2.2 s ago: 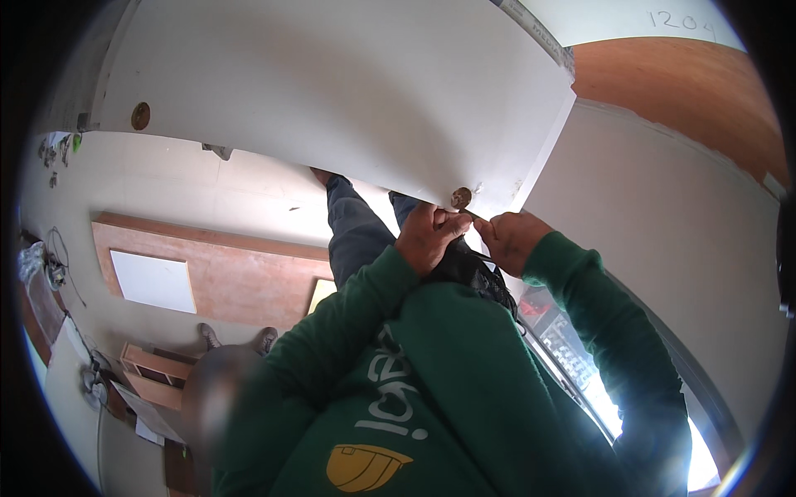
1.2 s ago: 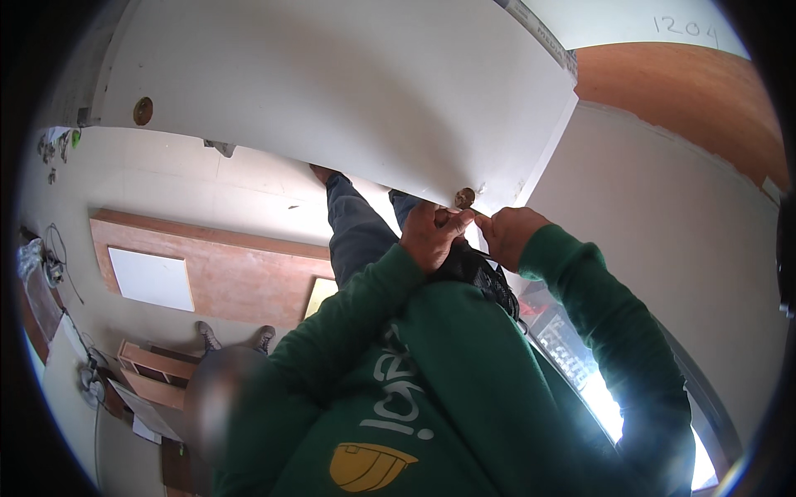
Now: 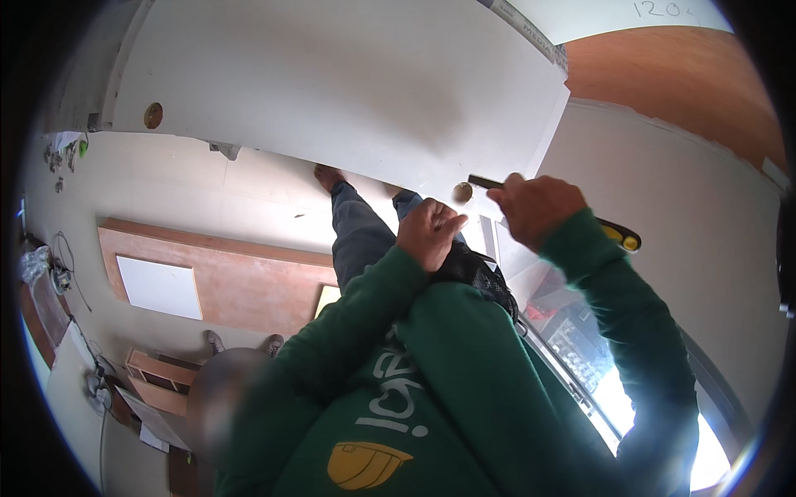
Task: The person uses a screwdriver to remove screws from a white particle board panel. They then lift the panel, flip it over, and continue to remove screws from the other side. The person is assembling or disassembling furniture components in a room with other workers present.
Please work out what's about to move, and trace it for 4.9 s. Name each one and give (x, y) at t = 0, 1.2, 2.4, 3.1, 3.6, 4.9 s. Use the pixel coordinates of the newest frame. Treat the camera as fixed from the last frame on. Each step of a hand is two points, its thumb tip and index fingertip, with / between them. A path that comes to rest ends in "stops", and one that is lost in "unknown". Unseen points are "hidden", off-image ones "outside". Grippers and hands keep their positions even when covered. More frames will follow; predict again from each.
chisel with yellow and black handle: (555, 211) (575, 271) (431, 303) (426, 293) (426, 301) (434, 301)
left hand: (463, 221)/(450, 221) (480, 239)/(498, 221) (458, 219)/(471, 159) (456, 211)/(470, 162) (457, 211)/(466, 163) (440, 208)/(468, 163)
right hand: (503, 193)/(522, 201) (574, 248)/(577, 234) (445, 227)/(421, 237) (441, 221)/(422, 222) (447, 228)/(422, 239) (452, 221)/(426, 230)

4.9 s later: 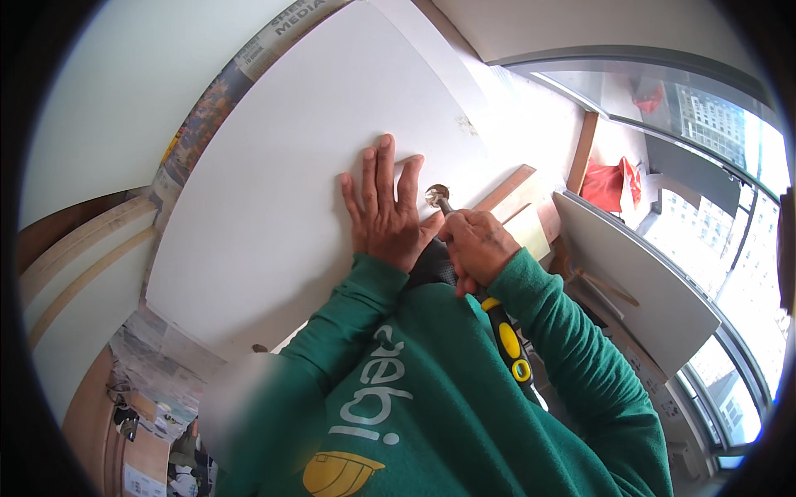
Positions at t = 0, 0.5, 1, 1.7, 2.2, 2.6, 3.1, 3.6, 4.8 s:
chisel with yellow and black handle: (488, 296) (468, 296) (510, 309) (473, 296) (487, 299) (471, 284) (453, 300) (442, 298) (408, 279)
left hand: (441, 206)/(414, 161) (435, 197)/(416, 158) (434, 211)/(412, 159) (438, 199)/(413, 160) (433, 206)/(412, 158) (441, 211)/(403, 162) (424, 198)/(409, 164) (414, 222)/(396, 137) (400, 199)/(392, 141)
right hand: (449, 225)/(442, 244) (434, 229)/(428, 241) (476, 240)/(467, 258) (433, 236)/(427, 231) (451, 232)/(443, 247) (436, 232)/(440, 238) (420, 233)/(416, 245) (428, 223)/(416, 242) (418, 199)/(411, 203)

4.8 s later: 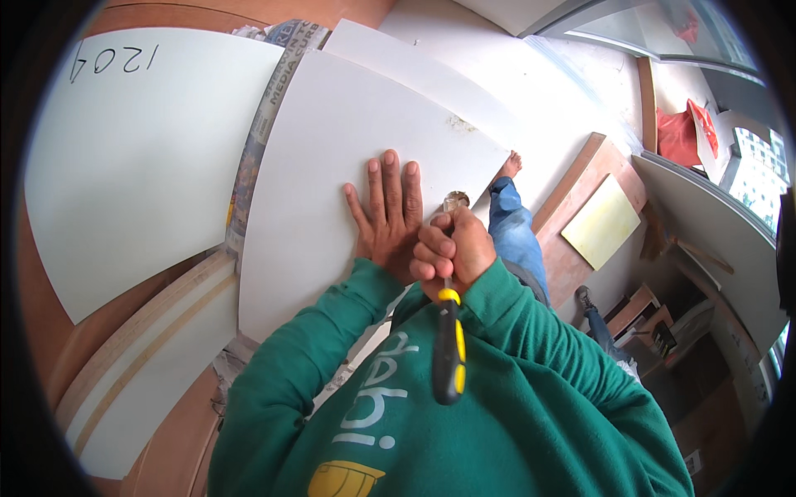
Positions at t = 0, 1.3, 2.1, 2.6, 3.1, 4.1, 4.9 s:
chisel with yellow and black handle: (448, 293) (663, 226) (667, 204) (655, 195) (567, 218) (575, 208) (556, 183)
left hand: (437, 213)/(407, 164) (434, 201)/(428, 204) (489, 204)/(459, 195) (472, 212)/(439, 205) (488, 189)/(417, 171) (496, 195)/(424, 171) (496, 197)/(426, 172)
right hand: (446, 213)/(438, 220) (676, 165)/(669, 176) (669, 150)/(658, 155) (615, 173)/(604, 161) (505, 210)/(515, 204) (511, 199)/(536, 199) (509, 194)/(530, 187)

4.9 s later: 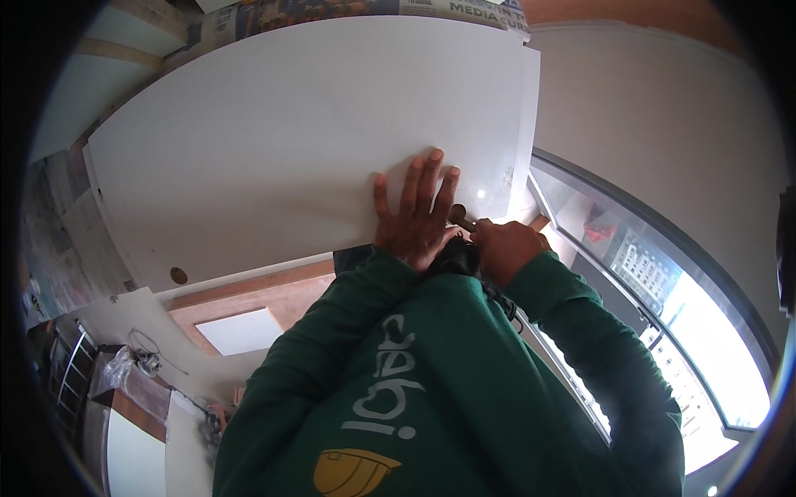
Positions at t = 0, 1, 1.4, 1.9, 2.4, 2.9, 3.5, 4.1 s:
chisel with yellow and black handle: (517, 256) (533, 246) (570, 247) (568, 245) (562, 184) (525, 160) (513, 157) (541, 171)
white panel with two round hinge holes: (326, 143) (326, 143) (326, 143) (326, 143) (326, 143) (326, 143) (319, 141) (356, 144)
left hand: (454, 228)/(454, 173) (455, 226)/(452, 173) (457, 224)/(456, 204) (449, 212)/(451, 201) (488, 248)/(495, 240) (150, 190)/(128, 214) (153, 186)/(133, 216) (169, 176)/(161, 199)
right hand: (481, 237)/(490, 243) (492, 236)/(493, 230) (533, 229)/(542, 230) (551, 219)/(554, 219) (554, 149)/(545, 149) (517, 107)/(507, 109) (509, 126)/(509, 127) (548, 136)/(539, 140)

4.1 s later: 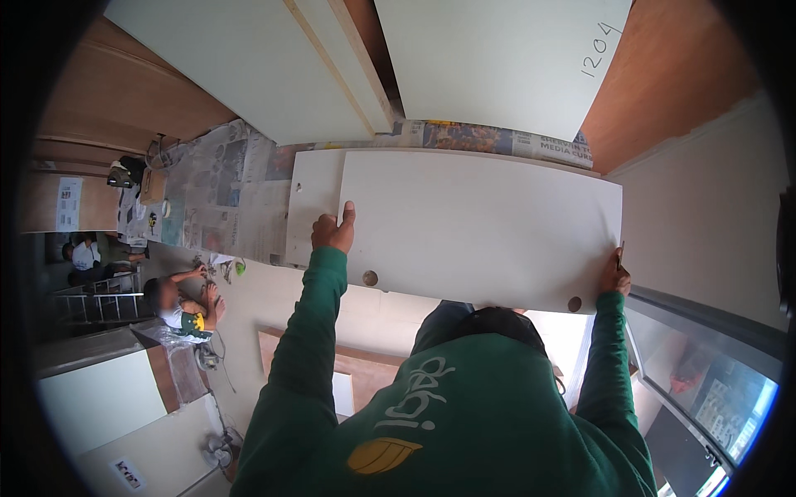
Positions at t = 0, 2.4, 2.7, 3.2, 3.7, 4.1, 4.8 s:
chisel with yellow and black handle: (614, 283) hidden hidden hidden (679, 440) (682, 437) (688, 433)

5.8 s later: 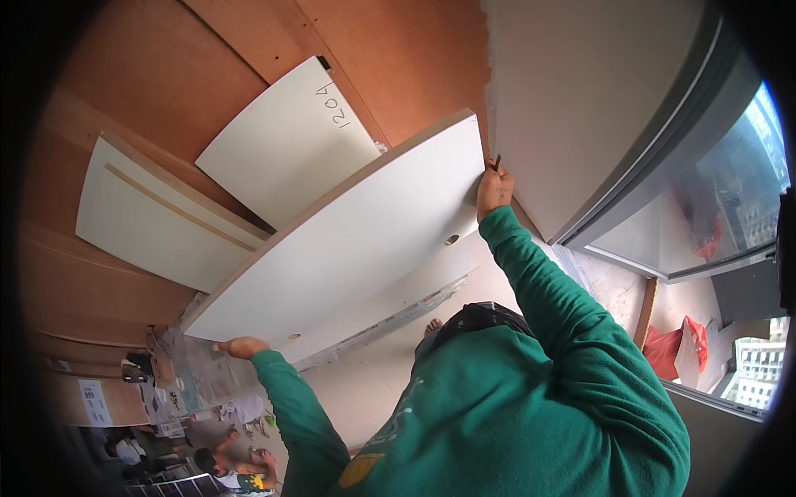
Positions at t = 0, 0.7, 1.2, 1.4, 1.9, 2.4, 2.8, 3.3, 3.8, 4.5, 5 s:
chisel with yellow and black handle: (495, 194) (485, 204) (481, 198) (478, 206) (484, 308) (447, 302) (451, 297) (451, 297) (458, 303) (456, 321) (458, 308)
white panel with two round hinge holes: (361, 242) (358, 256) (368, 246) (375, 225) (386, 220) (390, 214) (390, 214) (390, 216) (397, 221) (393, 224) (381, 222)
left hand: (212, 349)/(224, 330) (224, 337)/(226, 329) (227, 241)/(210, 212) (365, 216)/(338, 169) (368, 221)/(323, 194) (374, 219)/(336, 197) (373, 218)/(338, 193) (373, 223)/(332, 197) (383, 240)/(348, 216) (383, 241)/(344, 215) (374, 204)/(336, 179)
right hand: (487, 164)/(478, 161) (484, 176)/(474, 175) (469, 177)/(462, 176) (471, 172)/(469, 181) (463, 284)/(462, 284) (430, 270)/(433, 282) (434, 268)/(441, 277) (432, 268)/(439, 280) (441, 280)/(447, 284) (448, 296)/(457, 293) (440, 286)/(448, 287)

